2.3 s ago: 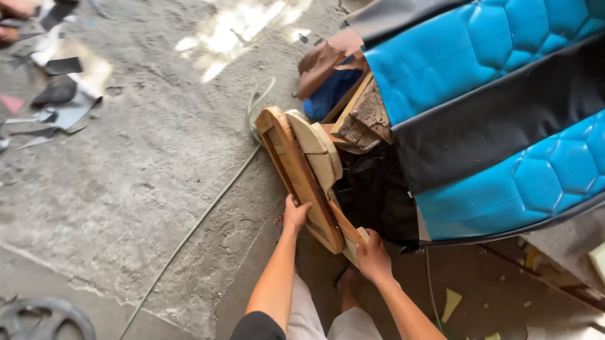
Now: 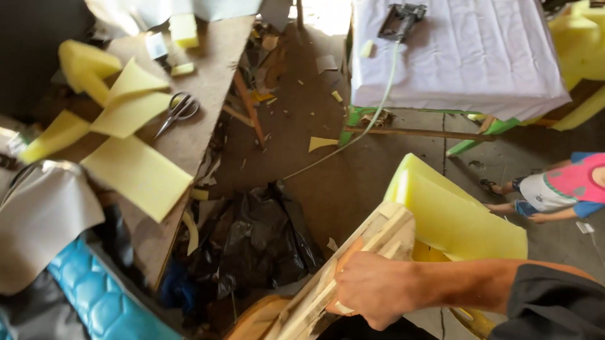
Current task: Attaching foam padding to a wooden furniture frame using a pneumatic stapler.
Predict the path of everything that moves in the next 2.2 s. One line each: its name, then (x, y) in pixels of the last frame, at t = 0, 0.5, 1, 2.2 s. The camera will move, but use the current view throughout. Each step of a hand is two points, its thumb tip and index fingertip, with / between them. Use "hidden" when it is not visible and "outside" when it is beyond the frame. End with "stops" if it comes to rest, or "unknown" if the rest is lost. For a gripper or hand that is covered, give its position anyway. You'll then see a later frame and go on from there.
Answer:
wooden furniture frame with an orange plank: (340, 279) (370, 215) (443, 127) outside
right hand: (359, 309)/(368, 304) (403, 266)/(423, 254) (578, 215)/(598, 158) outside

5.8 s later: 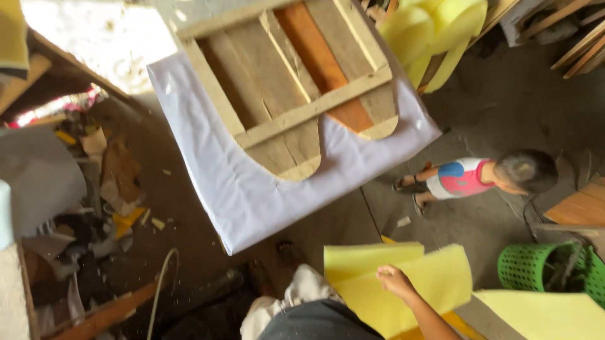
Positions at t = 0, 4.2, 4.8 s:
right hand: (378, 274)/(377, 272) (338, 88)/(334, 94) (263, 247)/(261, 250)

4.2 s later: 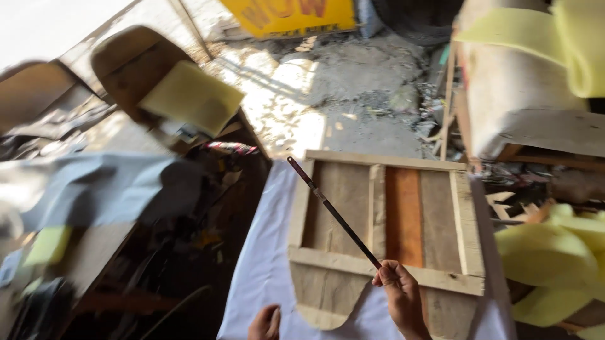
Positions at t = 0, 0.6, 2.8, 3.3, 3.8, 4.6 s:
hacksaw blade with a red tip: hidden outside (19, 245) hidden hidden (284, 286)
long yellow foam strip: (47, 246) (47, 246) (22, 255) (82, 236) (158, 213) (310, 267)
left hand: (279, 310)/(280, 307) outside (25, 279)/(8, 283) unknown
right hand: (384, 270)/(378, 272) outside unknown

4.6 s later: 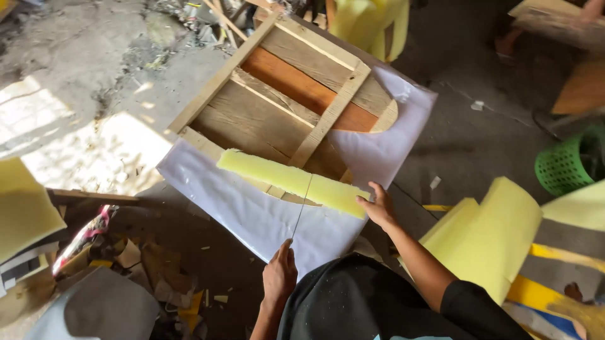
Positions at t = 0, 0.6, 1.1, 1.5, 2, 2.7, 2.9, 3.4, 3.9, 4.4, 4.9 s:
hacksaw blade with a red tip: (302, 208) (323, 213) (312, 185) (303, 202) hidden hidden hidden hidden (213, 233) (209, 227) (205, 220)
long yellow foam strip: (293, 182) (295, 181) (296, 181) (295, 177) (288, 176) (287, 169) (280, 164) (276, 167) (263, 206) (310, 243) (252, 230)
left hand: (291, 251)/(291, 241) (298, 233)/(299, 233) (302, 221)/(302, 219) (300, 226)/(302, 226) (284, 293)/(286, 301) (256, 195)/(258, 198) (256, 195)/(259, 197) (237, 265)/(242, 263) (243, 242)/(243, 252) outside (273, 256)/(245, 249)
right hand: (357, 197)/(368, 183) (328, 192)/(311, 181) (329, 200)/(306, 184) (329, 201)/(302, 185) (333, 199)/(300, 184) (285, 180)/(258, 168) (288, 180)/(255, 167) (286, 182)/(252, 162) (300, 216)/(281, 186) (339, 222)/(332, 197) (254, 199)/(271, 163)

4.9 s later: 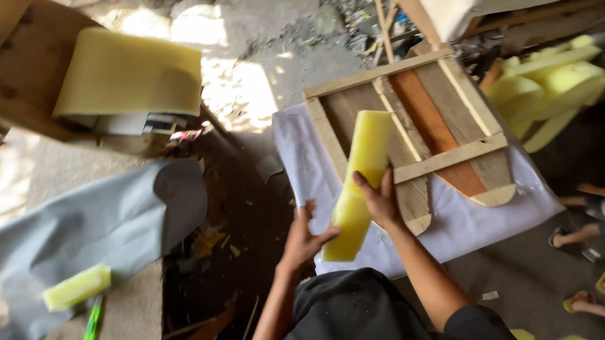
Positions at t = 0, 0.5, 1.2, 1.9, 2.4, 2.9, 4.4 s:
hacksaw blade with a red tip: (302, 165) (309, 157) (344, 164) (354, 178) (342, 185) (346, 176) (289, 240)
yellow foam block: hidden (332, 220) (361, 222) (374, 225) (357, 180) (352, 187) (358, 186)
yellow foam block: hidden (469, 186) (391, 221) (410, 197) stops
left hand: (335, 229)/(313, 209) (337, 218)/(324, 209) (364, 218)/(346, 217) (347, 221)/(346, 230) (323, 229)/(323, 227) (327, 213)/(326, 212) (283, 271)/(281, 274)
right hand: (352, 174)/(379, 156) (442, 207)/(456, 195) (386, 227)/(394, 215) (372, 220)/(377, 201) (361, 180)/(365, 159) (355, 190)/(349, 170) (351, 205)/(360, 160)

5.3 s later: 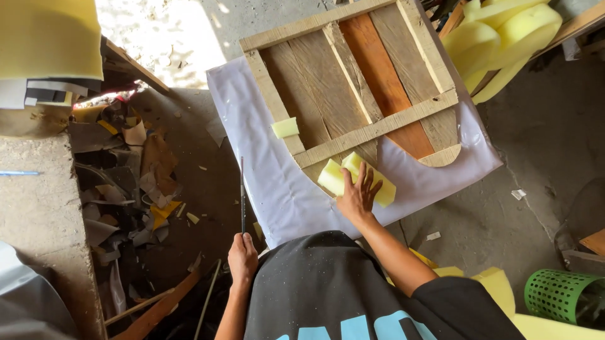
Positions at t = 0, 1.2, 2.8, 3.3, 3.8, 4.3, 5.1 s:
pneumatic stapler: hidden hidden (133, 287) (327, 217) (327, 224) (349, 228) (352, 210)
hacksaw blade with a red tip: (242, 196) (197, 214) outside stops
yellow foam block: (335, 178) (357, 180) (381, 155) (433, 119) (395, 147) stops
yellow foam block: (371, 178) (362, 166) (396, 126) (405, 141) (350, 170) (346, 175) (350, 171)
left hand: (245, 234)/(250, 245) (212, 254)/(217, 254) (153, 290)/(127, 296) (341, 229)/(322, 214) (340, 240)/(322, 219) (353, 243)/(347, 238) (356, 225)/(350, 227)
right hand: (339, 202)/(344, 169) (348, 198)/(362, 172) (378, 150)/(394, 153) (436, 128)/(447, 112) (357, 176)/(355, 157) (354, 180)/(354, 158) (355, 176)/(356, 153)

